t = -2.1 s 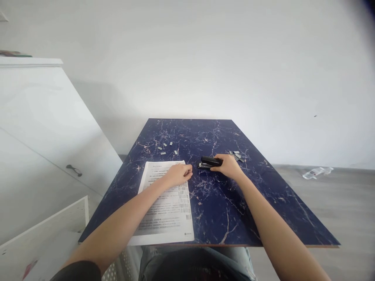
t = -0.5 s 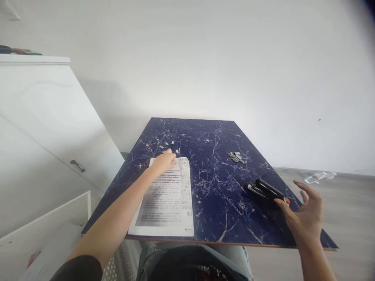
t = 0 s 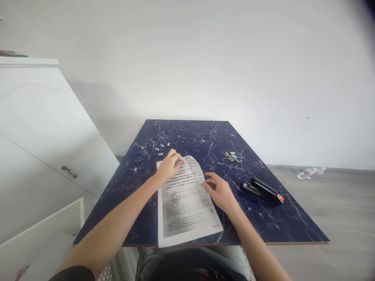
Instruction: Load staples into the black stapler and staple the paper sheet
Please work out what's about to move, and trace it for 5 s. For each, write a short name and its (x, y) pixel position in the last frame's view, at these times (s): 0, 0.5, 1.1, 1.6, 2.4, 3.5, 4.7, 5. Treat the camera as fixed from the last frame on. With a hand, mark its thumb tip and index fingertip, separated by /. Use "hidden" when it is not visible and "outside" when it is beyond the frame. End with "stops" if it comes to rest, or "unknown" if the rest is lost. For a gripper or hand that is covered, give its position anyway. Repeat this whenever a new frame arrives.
black stapler: (263, 192) (263, 192) (263, 192) (240, 180) (222, 174) stops
printed paper sheet: (185, 198) (194, 170) (191, 150) (192, 154) (193, 160) (195, 162) stops
left hand: (182, 160)/(182, 161) (180, 159)/(171, 150) (184, 161)/(183, 156) (182, 163)/(183, 157) (184, 166)/(185, 161) (187, 167)/(189, 161) stops
right hand: (204, 183)/(203, 176) (215, 162)/(212, 163) (241, 166)/(242, 163) (238, 183)/(243, 183) (224, 174)/(221, 169) (221, 176)/(216, 170) (220, 176)/(214, 171) (219, 177)/(213, 172)

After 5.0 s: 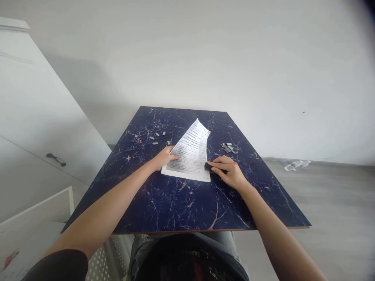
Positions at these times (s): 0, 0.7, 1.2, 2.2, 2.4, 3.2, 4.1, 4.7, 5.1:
left hand: (181, 157)/(184, 151) (181, 158)/(184, 151) (181, 158)/(182, 152) (180, 158)/(183, 151) (179, 158)/(182, 151) (182, 157)/(184, 151) (181, 158)/(183, 151) (178, 158)/(182, 152) (177, 155)/(176, 152)
right hand: (214, 168)/(208, 163) (211, 167)/(206, 165) (216, 165)/(211, 159) (207, 149)/(206, 154) (209, 150)/(207, 158) (207, 154)/(205, 157) (209, 154)/(206, 158) (213, 153)/(210, 158) (212, 153)/(209, 159)

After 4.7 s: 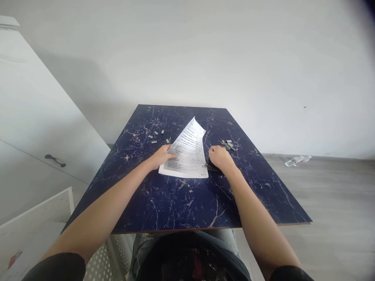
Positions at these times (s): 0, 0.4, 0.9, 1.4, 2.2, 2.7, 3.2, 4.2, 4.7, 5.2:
black stapler: (213, 166) (213, 166) (213, 167) (218, 166) (226, 166) (226, 166) (210, 165) (206, 154) (194, 159) (192, 150)
printed paper sheet: (187, 151) (186, 153) (185, 153) (187, 155) (175, 165) (163, 191) (157, 190) stops
left hand: (177, 156)/(181, 150) (175, 153)/(174, 150) (173, 149)/(170, 137) (171, 152)/(172, 148) (163, 141)/(164, 148) (176, 154)/(178, 154) (177, 165)/(178, 155) (173, 144)/(175, 148) (187, 158)/(187, 155) (184, 153)/(182, 147)
right hand: (213, 151)/(209, 155) (212, 151)/(208, 157) (208, 150)/(208, 158) (214, 148)/(213, 156) (191, 178)/(181, 173) (193, 186)/(180, 198) (200, 168)/(193, 170) (202, 153)/(203, 150) (188, 157)/(188, 156) (200, 145)/(195, 150)

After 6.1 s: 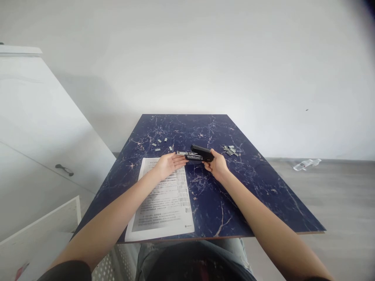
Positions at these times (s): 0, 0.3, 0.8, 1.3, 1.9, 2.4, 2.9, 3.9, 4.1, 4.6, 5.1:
small silver staple strip: (181, 153) (182, 153) (181, 151) (178, 160) hidden hidden hidden hidden hidden hidden hidden
left hand: (177, 152)/(183, 154) (175, 152)/(180, 153) (178, 154)/(185, 153) (173, 151)/(181, 152) (175, 149)/(174, 156) (175, 147)/(178, 154) (173, 145)/(177, 156) (184, 157)/(185, 156) (185, 157)/(185, 157) (184, 157)/(182, 158) (181, 153)/(183, 151)
right hand: (210, 149)/(207, 154) (211, 148)/(208, 154) (212, 145)/(208, 148) (207, 151)/(202, 148) (214, 144)/(209, 146) (209, 149)/(205, 150) (198, 159)/(200, 156) (195, 164)/(198, 162) (195, 164)/(197, 162) (194, 164)/(198, 163) (198, 162)/(207, 163)

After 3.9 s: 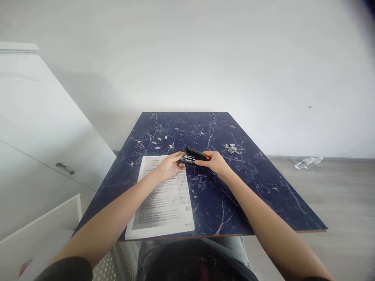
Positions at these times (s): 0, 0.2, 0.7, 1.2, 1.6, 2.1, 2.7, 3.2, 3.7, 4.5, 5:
black stapler: (195, 157) (195, 156) (195, 156) (199, 156) (199, 157) (199, 157) (199, 157) (199, 157) (199, 157) (259, 182) (263, 186)
left hand: (184, 156)/(186, 155) (185, 156)/(185, 155) (185, 155)/(182, 156) (182, 152)/(184, 149) (186, 155)/(188, 154) (194, 171)/(193, 167) (178, 148)/(177, 152) (176, 147)/(176, 151) (173, 146)/(174, 152) (180, 169)/(172, 171) (183, 168)/(172, 171)
right hand: (195, 162)/(198, 160) (196, 162)/(198, 160) (195, 162)/(198, 161) (199, 160)/(208, 162) (198, 165)/(204, 160) (192, 168)/(188, 171) (232, 145)/(232, 146) (231, 144)/(230, 145) (199, 163)/(200, 158) (257, 185)/(257, 179) (268, 176)/(266, 184)

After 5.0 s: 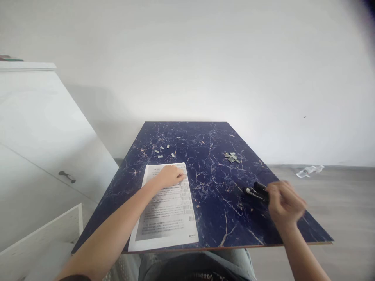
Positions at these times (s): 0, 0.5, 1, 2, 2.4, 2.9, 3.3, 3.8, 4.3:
black stapler: (260, 194) (260, 194) (260, 194) (260, 194) (260, 194) (260, 194) (260, 194) (253, 180) (202, 161)
printed paper sheet: (165, 205) (168, 208) (168, 206) (167, 206) (166, 207) (166, 211) (166, 214) (167, 218) (165, 220)
left hand: (185, 176)/(175, 179) (186, 179)/(179, 181) (187, 181)/(174, 179) (179, 166)/(178, 168) (183, 172)/(186, 170) unknown
right hand: (269, 185)/(268, 193) (188, 171)/(189, 174) (191, 174)/(196, 178) (191, 176)/(196, 179) (195, 175)/(198, 179) (223, 164)/(224, 171) (271, 189)/(272, 189) (252, 181)/(253, 175) (202, 162)/(202, 157)

